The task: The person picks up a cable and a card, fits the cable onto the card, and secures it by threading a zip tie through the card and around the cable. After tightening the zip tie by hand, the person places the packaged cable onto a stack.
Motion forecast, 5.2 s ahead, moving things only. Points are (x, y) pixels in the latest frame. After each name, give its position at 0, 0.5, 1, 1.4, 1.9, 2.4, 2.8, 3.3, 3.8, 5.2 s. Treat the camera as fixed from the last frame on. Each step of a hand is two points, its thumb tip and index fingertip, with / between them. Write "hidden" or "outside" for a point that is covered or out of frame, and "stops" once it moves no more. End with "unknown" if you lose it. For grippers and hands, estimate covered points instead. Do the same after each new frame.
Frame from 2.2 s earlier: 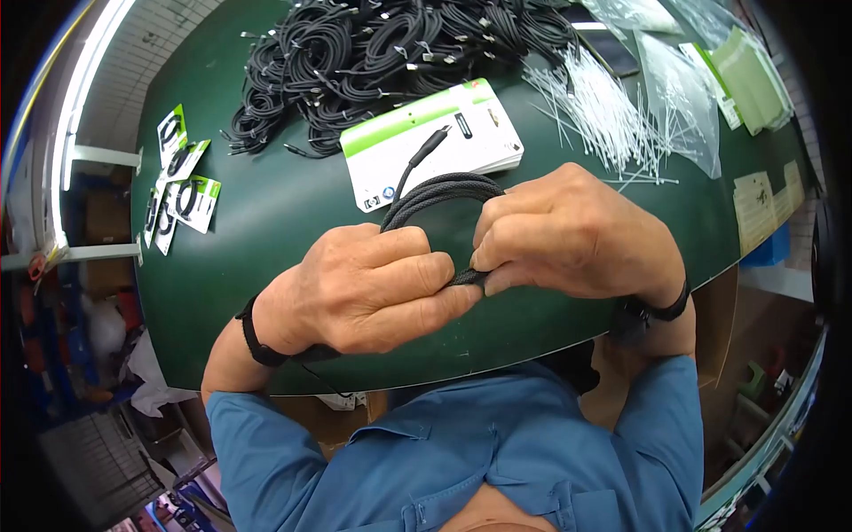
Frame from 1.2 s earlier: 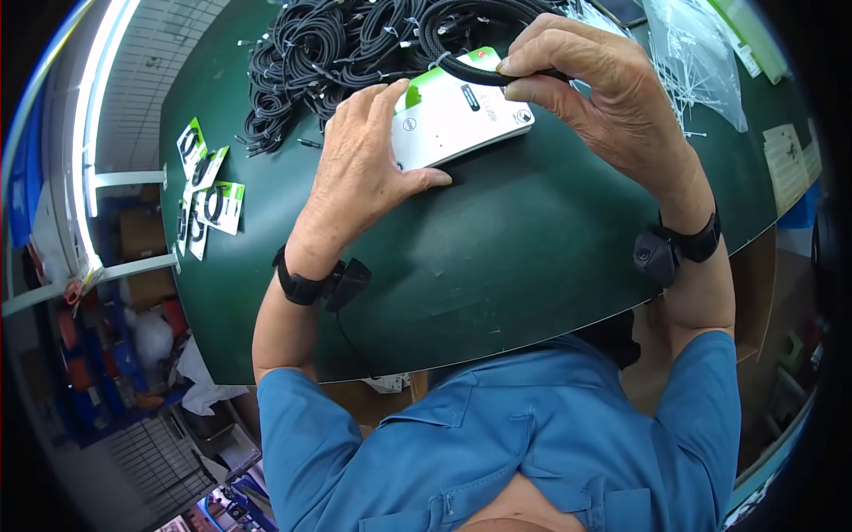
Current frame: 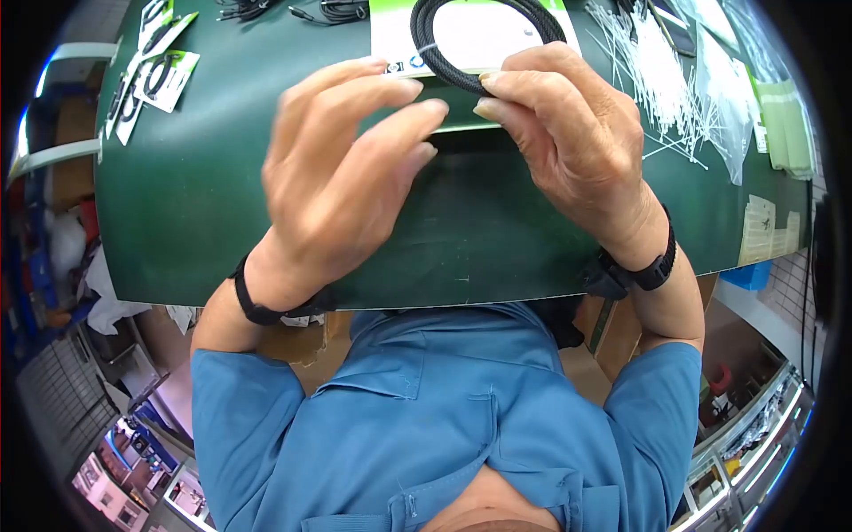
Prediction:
coiled black braided cable: (485, 37) (490, 105) (479, 49) (481, 25) (459, 47) (466, 54) (461, 43) (435, 16) outside (484, 168)
green and white packaging card: (455, 112) (431, 178) (445, 78) (447, 44) (449, 74) (453, 73) (449, 48) (453, 24) (445, 27) (491, 108)
left hand: (417, 136)/(425, 121) (431, 166)/(478, 175) (461, 143)/(496, 132) (478, 82)/(505, 82) (456, 46)/(465, 62) (470, 63)/(465, 70) (460, 77)/(451, 60) (428, 20)/(418, 7) outside (468, 153)/(471, 104)
right hand: (493, 102)/(499, 80) (490, 169)/(493, 160) (514, 155)/(520, 114) (506, 122)/(510, 79) (493, 130)/(476, 79) (484, 133)/(474, 88) (465, 121)/(466, 81) (611, 40)/(618, 26) (644, 76)/(649, 77) (616, 34)/(609, 34)

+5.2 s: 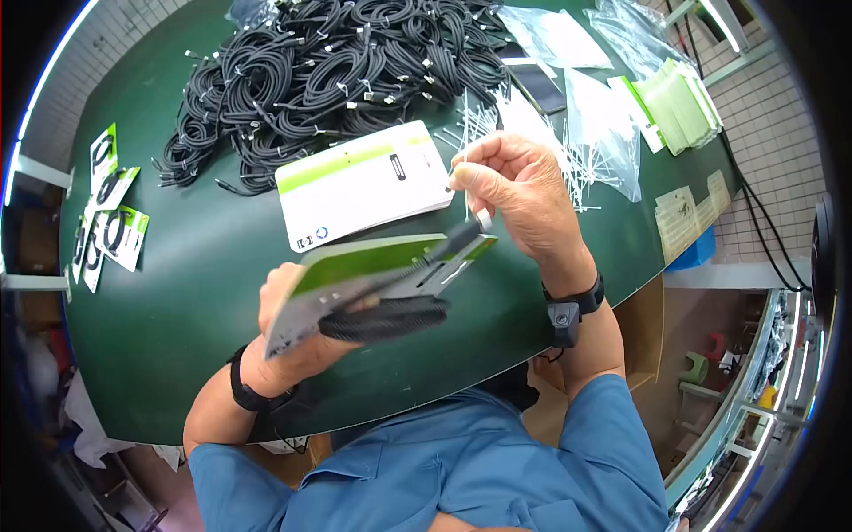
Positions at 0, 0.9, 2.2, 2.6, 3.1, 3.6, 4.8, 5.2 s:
coiled black braided cable: (383, 315) hidden hidden hidden hidden (399, 336) (374, 147) (388, 153)
green and white packaging card: (373, 277) (441, 371) (430, 382) (430, 383) (432, 385) (370, 296) (365, 135) (373, 145)
white zip tie: (466, 180) (459, 201) (454, 302) (453, 298) (436, 325) (369, 227) (393, 245) (408, 229)
left hand: (370, 306)/(362, 271) (411, 362)/(441, 338) (394, 364)/(433, 357) (396, 365)/(433, 354) (401, 362)/(431, 352) (378, 313)/(384, 274) (362, 149)/(350, 132) (384, 163)/(370, 140)
right hand: (460, 167)/(457, 165) (457, 178)/(450, 181) (445, 327)/(420, 309) (444, 323)/(425, 314) (428, 343)/(415, 330) (513, 178)/(514, 131) (396, 233)/(389, 240) (401, 209)/(399, 207)

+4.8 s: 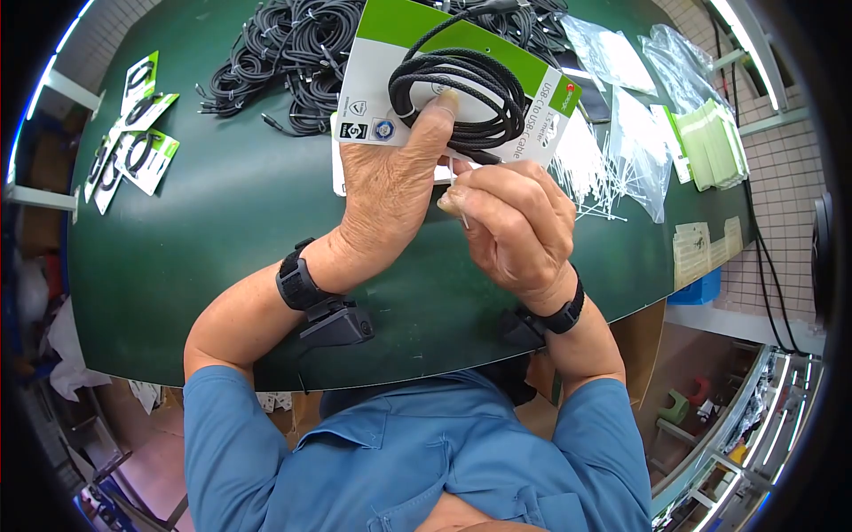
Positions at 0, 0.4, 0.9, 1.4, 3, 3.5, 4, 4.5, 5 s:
coiled black braided cable: (461, 101) (469, 111) (466, 109) (484, 111) (478, 119) (476, 118) (489, 133) (488, 123) (489, 123)
green and white packaging card: (455, 88) (456, 101) (456, 106) (473, 103) (476, 113) (473, 112) (486, 123) (480, 106) (479, 103)
white zip tie: (457, 197) (471, 186) (482, 166) (470, 220) (455, 236) (458, 240) (516, 160) (500, 147) (492, 190)
left hand: (451, 99)/(439, 83) (464, 119)/(453, 96) (465, 127)/(458, 101) (465, 124)/(464, 99) (464, 127)/(462, 107) (464, 125)/(464, 106) (484, 147)/(474, 126) (483, 132)/(472, 98) (479, 130)/(477, 103)
right hand: (458, 188)/(458, 188) (466, 167)/(471, 161) (458, 166)/(466, 153) (464, 192)/(475, 184) (449, 227)/(461, 219) (443, 223)/(462, 220) (497, 168)/(520, 157) (501, 150)/(507, 134) (480, 198)/(477, 191)

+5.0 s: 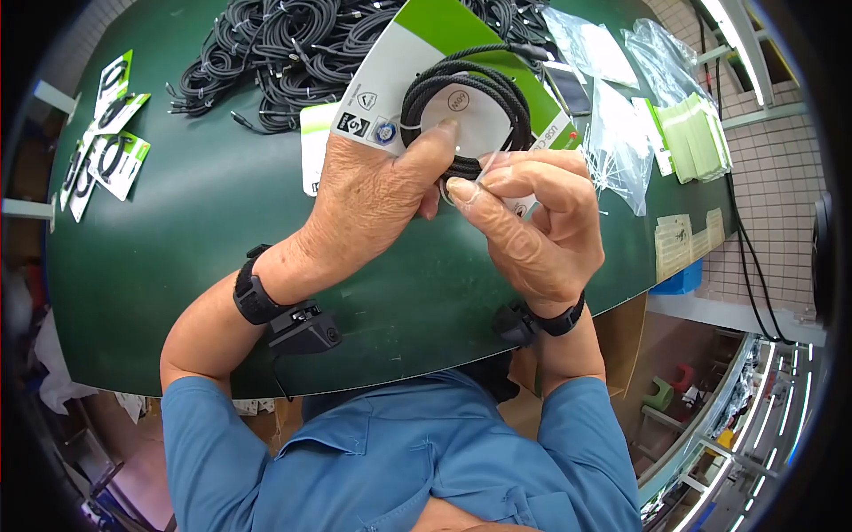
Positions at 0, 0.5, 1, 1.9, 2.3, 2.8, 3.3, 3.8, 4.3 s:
coiled black braided cable: (466, 117) (471, 123) (472, 123) (470, 123) (476, 132) (470, 132) (458, 128) (447, 117) (509, 308)
green and white packaging card: (455, 96) (457, 102) (459, 102) (457, 101) (458, 99) (462, 103) (443, 121) (448, 109) (500, 276)
white zip tie: (469, 189) (480, 185) (479, 194) (461, 199) (476, 190) (464, 188) (459, 178) (438, 155) hidden
left hand: (455, 125)/(453, 95) (459, 136)/(454, 106) (458, 137)/(454, 118) (461, 137)/(455, 124) (464, 145)/(458, 124) (463, 134)/(455, 114) (459, 142)/(453, 133) (438, 127)/(435, 112) (480, 266)/(521, 231)
right hand: (457, 197)/(453, 191) (476, 209)/(480, 196) (484, 189)/(487, 190) (472, 190)/(474, 185) (489, 166)/(490, 159) (484, 171)/(484, 168) (503, 163)/(506, 162) (584, 146)/(579, 127) (519, 201)/(503, 196)

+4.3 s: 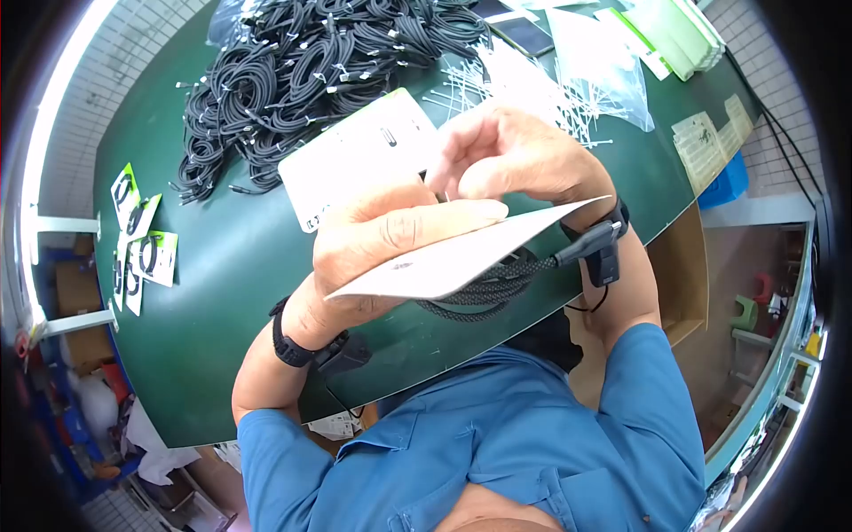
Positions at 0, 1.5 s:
coiled black braided cable: (479, 282) (530, 333)
green and white packaging card: (459, 253) (429, 330)
left hand: (442, 249)/(459, 203) (414, 300)/(431, 265)
right hand: (455, 174)/(447, 174) (420, 236)/(425, 222)

